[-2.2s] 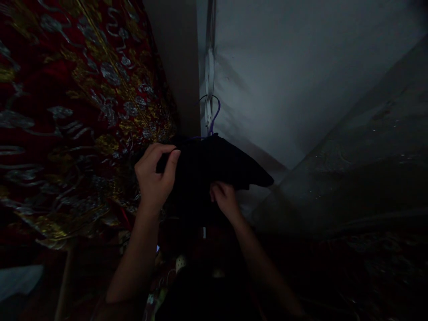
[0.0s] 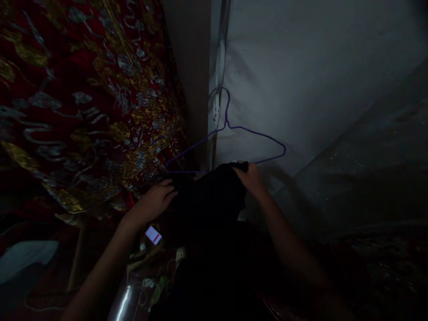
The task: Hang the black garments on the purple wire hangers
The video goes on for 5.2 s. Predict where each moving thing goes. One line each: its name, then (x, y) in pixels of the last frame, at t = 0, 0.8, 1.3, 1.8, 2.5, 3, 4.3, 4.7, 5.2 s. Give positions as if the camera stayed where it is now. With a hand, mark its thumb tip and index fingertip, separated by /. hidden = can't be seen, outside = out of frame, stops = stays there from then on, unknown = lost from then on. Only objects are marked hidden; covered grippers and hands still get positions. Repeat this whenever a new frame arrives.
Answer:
black garment: (209, 203) (222, 182) (227, 185) (242, 183) (191, 220) (202, 171) (203, 179) (201, 176) (202, 172)
purple wire hanger: (226, 143) (223, 135) (220, 135) (250, 118) (186, 181) (214, 111) (208, 133) stops
left hand: (177, 193)/(174, 200) (185, 138)/(192, 139) (191, 137)/(194, 128) (199, 133)/(198, 125) (186, 185)/(183, 191) (195, 179)/(203, 163) (208, 213)/(213, 211) (205, 209)/(208, 209) (204, 195)/(205, 192)
right hand: (231, 166)/(233, 170) (286, 158)/(296, 146) unknown

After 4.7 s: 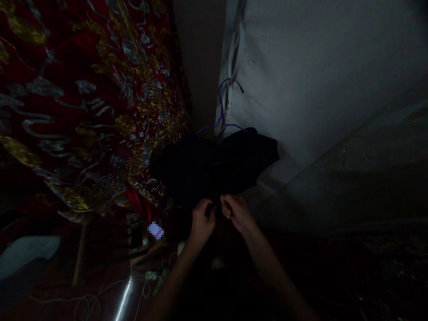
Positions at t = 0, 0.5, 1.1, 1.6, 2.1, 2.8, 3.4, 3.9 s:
black garment: (209, 174) (211, 169) (213, 172) (217, 177) (203, 176) (210, 221) (211, 199) (215, 187)
left hand: (213, 207)/(216, 208) (211, 193)/(212, 190) (212, 146)/(215, 143) (219, 151)/(221, 153) unknown
right hand: (222, 195)/(224, 205) (226, 144)/(227, 155) (218, 147)/(218, 151) (225, 155)/(225, 164) (221, 193)/(222, 199) (213, 201)/(208, 195) (239, 162)/(240, 167) (253, 172)/(249, 172)

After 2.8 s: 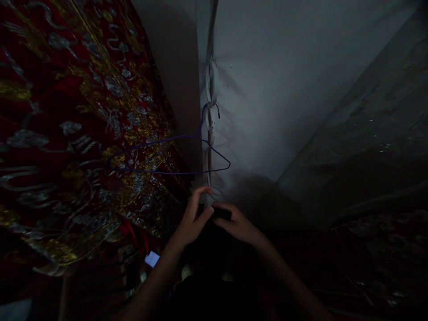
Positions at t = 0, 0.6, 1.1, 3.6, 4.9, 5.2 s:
black garment: (214, 241) (210, 216) (213, 203) (217, 202) (198, 200) (205, 196)
left hand: (213, 207)/(214, 198) (181, 226)/(174, 235) (170, 175)/(175, 158) (171, 208)/(171, 200) (184, 248)/(164, 245) (223, 241)/(214, 231)
right hand: (213, 218)/(207, 213) (230, 173)/(231, 178) (245, 181)/(241, 182) (270, 154)/(266, 160) (204, 246)/(194, 240) (221, 248)/(214, 233)

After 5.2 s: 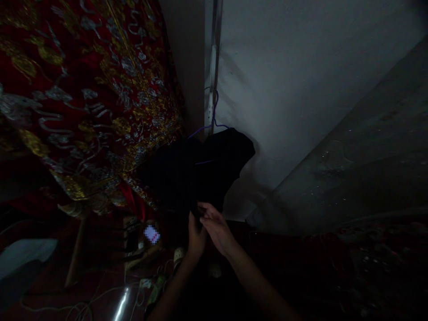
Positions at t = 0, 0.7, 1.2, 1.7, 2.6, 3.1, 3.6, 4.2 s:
black garment: (197, 177) (211, 173) (209, 172) (207, 176) (204, 171) (204, 175) (200, 186) (210, 226)
left hand: (207, 220)/(202, 210) (207, 212)/(210, 210) (205, 212)/(209, 213) (200, 222)/(205, 221) (208, 202)/(209, 206) (207, 148)/(209, 152) unknown
right hand: (200, 219)/(197, 207) (208, 206)/(210, 212) (210, 207)/(211, 216) (206, 220)/(209, 231) (218, 144)/(216, 154) (213, 152)/(212, 161) (206, 202)/(207, 212) (214, 202)/(210, 207)

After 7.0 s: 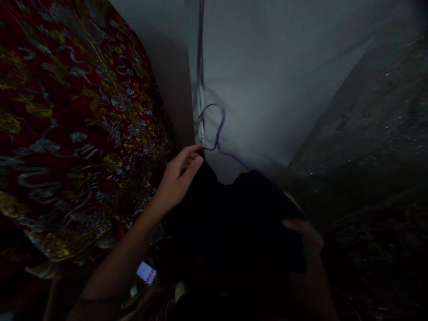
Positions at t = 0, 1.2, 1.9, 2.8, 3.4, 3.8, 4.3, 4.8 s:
black garment: (231, 223) (208, 194) (203, 195) (200, 197) (204, 191) (200, 192) stops
purple wire hanger: (218, 159) (199, 139) (200, 156) stops
left hand: (201, 157)/(204, 145) (193, 210)/(198, 200) (206, 238)/(204, 228) (210, 237)/(201, 229) (204, 237)/(205, 226) (206, 227)/(206, 229) (197, 184)/(197, 172) (150, 173)/(152, 174)
right hand: (279, 213)/(265, 196) (260, 149)/(254, 152) (207, 228)/(207, 230) (214, 237)/(213, 242) (207, 229)/(207, 235) (205, 189)/(204, 197) (204, 176)/(203, 183) (207, 196)/(207, 202)

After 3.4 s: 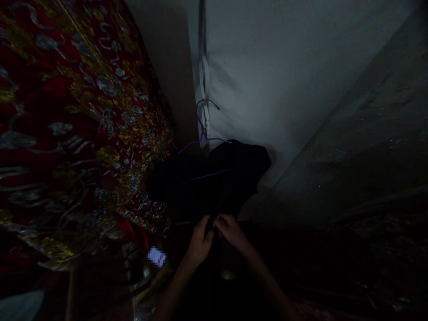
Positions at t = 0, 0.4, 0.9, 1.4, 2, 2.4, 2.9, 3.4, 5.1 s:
black garment: (209, 183) (205, 184) (206, 191) (204, 188) (209, 224) (221, 236) (199, 216) (211, 199) (228, 185)
purple wire hanger: (205, 145) (205, 145) (205, 145) (205, 145) (205, 145) (205, 145) (205, 145) (205, 145) (195, 140)
left hand: (211, 229)/(211, 218) (213, 219)/(213, 221) (202, 177)/(203, 164) (149, 167)/(152, 168) (188, 201)/(188, 202) (218, 219)/(222, 214) (164, 220)/(163, 230) (167, 178)/(159, 184) (179, 149)/(180, 147)
right hand: (214, 221)/(214, 227) (211, 182)/(211, 190) (210, 168)/(210, 176) (213, 189)/(213, 195) (216, 212)/(218, 208) (221, 207)/(217, 211) (218, 169)/(225, 178) (247, 168)/(254, 179) (318, 141)/(262, 152)

